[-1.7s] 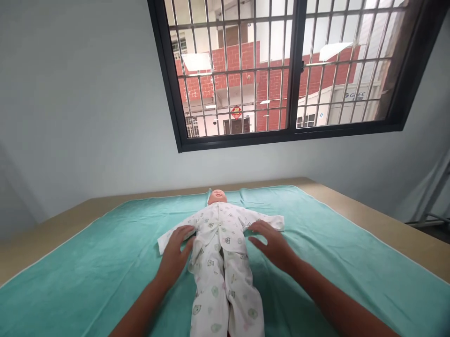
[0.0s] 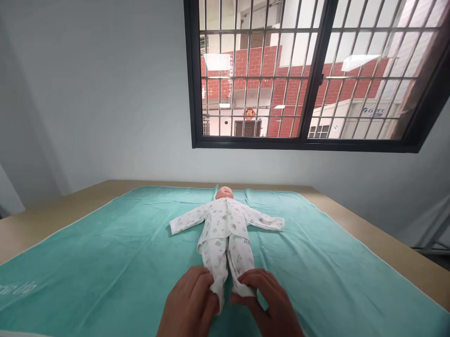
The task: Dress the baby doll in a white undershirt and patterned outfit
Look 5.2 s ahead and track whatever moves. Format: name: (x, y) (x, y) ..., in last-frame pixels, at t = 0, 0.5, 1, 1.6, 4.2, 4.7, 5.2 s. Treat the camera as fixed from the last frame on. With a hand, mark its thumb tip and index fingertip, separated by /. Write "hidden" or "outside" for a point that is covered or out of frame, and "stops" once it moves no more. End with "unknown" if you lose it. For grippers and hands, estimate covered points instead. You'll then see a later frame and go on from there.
baby doll in white patterned outfit: (226, 232) (221, 235) (217, 236) (215, 237) (214, 185) stops
left hand: (209, 289)/(216, 288) (193, 316)/(205, 299) (189, 313)/(200, 303) (212, 324)/(219, 314) unknown
right hand: (239, 295)/(242, 289) (230, 299)/(228, 298) (233, 278)/(234, 286) (242, 285)/(236, 285) (235, 194)/(232, 187) (190, 232)/(186, 212) (324, 219)/(343, 183)

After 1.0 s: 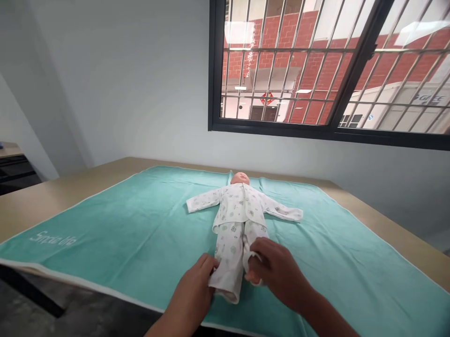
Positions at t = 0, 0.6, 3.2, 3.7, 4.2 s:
baby doll in white patterned outfit: (240, 219) (239, 219) (249, 164) stops
left hand: (208, 285)/(219, 277) (231, 297)/(238, 290) unknown
right hand: (253, 260)/(255, 268) (263, 268)/(258, 268) (256, 179)/(252, 172) (218, 212)/(209, 192) (374, 214)/(405, 176)

